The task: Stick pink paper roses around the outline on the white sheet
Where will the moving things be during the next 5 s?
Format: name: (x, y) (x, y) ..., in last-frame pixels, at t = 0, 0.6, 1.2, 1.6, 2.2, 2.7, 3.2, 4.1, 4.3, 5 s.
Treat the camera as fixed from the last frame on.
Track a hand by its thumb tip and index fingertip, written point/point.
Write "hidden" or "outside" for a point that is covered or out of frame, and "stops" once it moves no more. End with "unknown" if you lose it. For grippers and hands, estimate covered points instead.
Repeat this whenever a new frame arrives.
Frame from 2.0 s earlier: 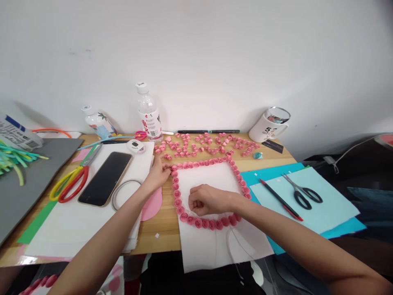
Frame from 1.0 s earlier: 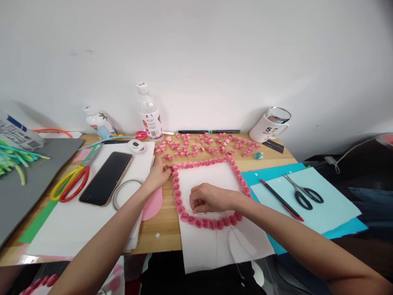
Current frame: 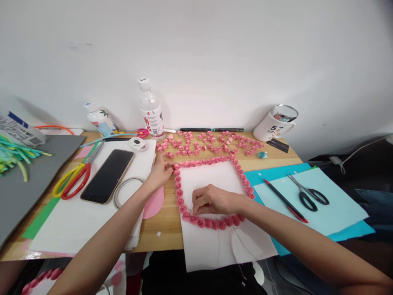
white tape backing strip: hidden (198, 210) (200, 210) (201, 207) (206, 197) stops
left hand: (171, 170)/(169, 153) (172, 170)/(169, 153) (172, 170)/(169, 153) (171, 170)/(169, 153) (193, 208)/(191, 214) (191, 212)/(194, 215) (195, 209)/(196, 215) (199, 211)/(194, 221) (200, 211)/(194, 222) (198, 209)/(194, 220)
right hand: (197, 216)/(196, 219) (202, 210)/(198, 218) (205, 211)/(202, 218) (204, 210)/(202, 212) (209, 202)/(209, 193) stops

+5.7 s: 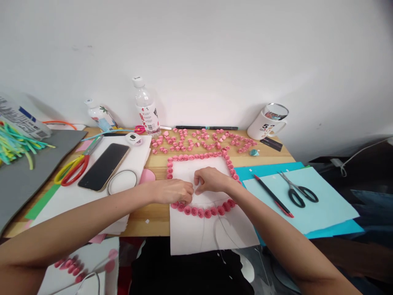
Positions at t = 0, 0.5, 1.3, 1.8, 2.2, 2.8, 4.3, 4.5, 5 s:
white tape backing strip: (195, 189) (195, 190) (195, 190) (221, 213) hidden hidden hidden hidden hidden
left hand: (184, 202)/(181, 210) (181, 198)/(181, 207) (176, 196)/(179, 202) (216, 237)/(217, 244) outside (175, 172)/(176, 180) (159, 158)/(166, 156) stops
right hand: (197, 195)/(198, 187) (197, 195)/(198, 187) (197, 195)/(197, 187) (213, 204)/(209, 211) (228, 255)/(223, 257) (237, 211)/(232, 215) (201, 143)/(199, 148) (190, 129)/(187, 131) (184, 131)/(181, 131)

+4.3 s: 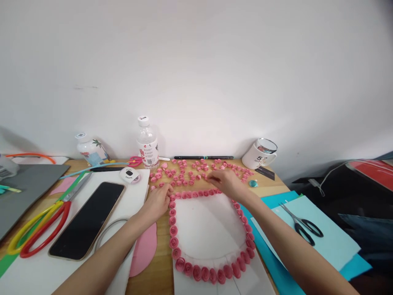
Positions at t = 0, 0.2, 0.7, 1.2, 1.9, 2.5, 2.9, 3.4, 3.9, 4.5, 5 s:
pink paper rose: hidden hidden (185, 159) (183, 199) (180, 204) stops
left hand: (164, 198)/(172, 195) (163, 197)/(173, 193) (164, 196)/(173, 193) (166, 196)/(173, 195) (174, 193)/(170, 202) (174, 197)/(173, 202) (171, 195)/(170, 201) stops
right hand: (210, 179)/(207, 184) (195, 162)/(191, 164) (186, 162)/(183, 162) (187, 198)/(184, 199) (181, 208)/(178, 210) (180, 208)/(176, 209) (189, 187)/(187, 187) (188, 185)/(187, 188) (191, 184)/(189, 183) (189, 182)/(188, 183) (188, 181)/(191, 185)

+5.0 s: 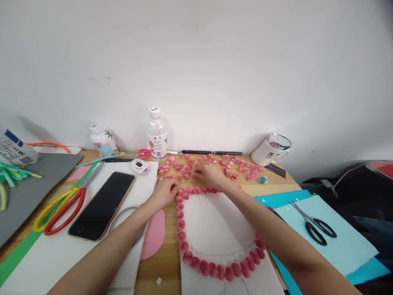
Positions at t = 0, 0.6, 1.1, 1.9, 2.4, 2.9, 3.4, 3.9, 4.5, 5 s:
pink paper rose: hidden hidden hidden hidden hidden (206, 155) (206, 153) (193, 197) stops
right hand: (195, 174)/(198, 178) (197, 174)/(198, 177) (198, 177)/(198, 182) (218, 157)/(212, 157) (220, 151)/(215, 151) (209, 156)/(204, 157) (208, 155)/(204, 156) (196, 201)/(192, 202) (195, 198)/(192, 201) (195, 202)/(190, 201)

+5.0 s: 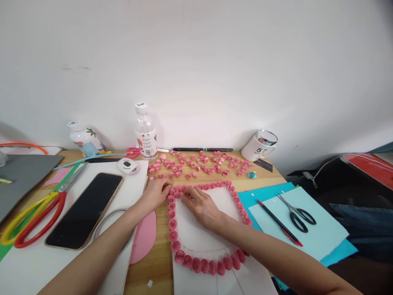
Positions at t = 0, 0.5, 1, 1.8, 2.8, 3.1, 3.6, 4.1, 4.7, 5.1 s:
pink paper rose: (188, 175) (189, 175) (190, 194) stops
pink paper rose: hidden hidden hidden hidden (192, 165) (197, 167) (198, 195) stops
right hand: (186, 201)/(182, 200) (194, 176)/(190, 177) (194, 194)/(191, 192) (195, 197)/(191, 199) (192, 167)/(193, 165) (196, 171)/(196, 171) (201, 197)/(197, 195) (200, 196)/(196, 195) (202, 199)/(195, 200) (200, 199)/(197, 202)

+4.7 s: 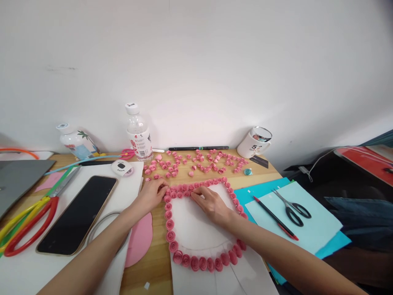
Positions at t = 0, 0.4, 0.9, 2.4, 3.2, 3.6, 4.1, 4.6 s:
pink paper rose: hidden hidden (177, 171) (198, 192) stops
pink paper rose: hidden hidden hidden hidden hidden (167, 159) (176, 156) (205, 192)
right hand: (198, 198)/(191, 199) (195, 198)/(193, 201) (179, 175)/(177, 176) (202, 194)/(197, 196) (195, 173)/(193, 176) (169, 164)/(166, 162) (179, 159)/(175, 158) (206, 193)/(203, 192)

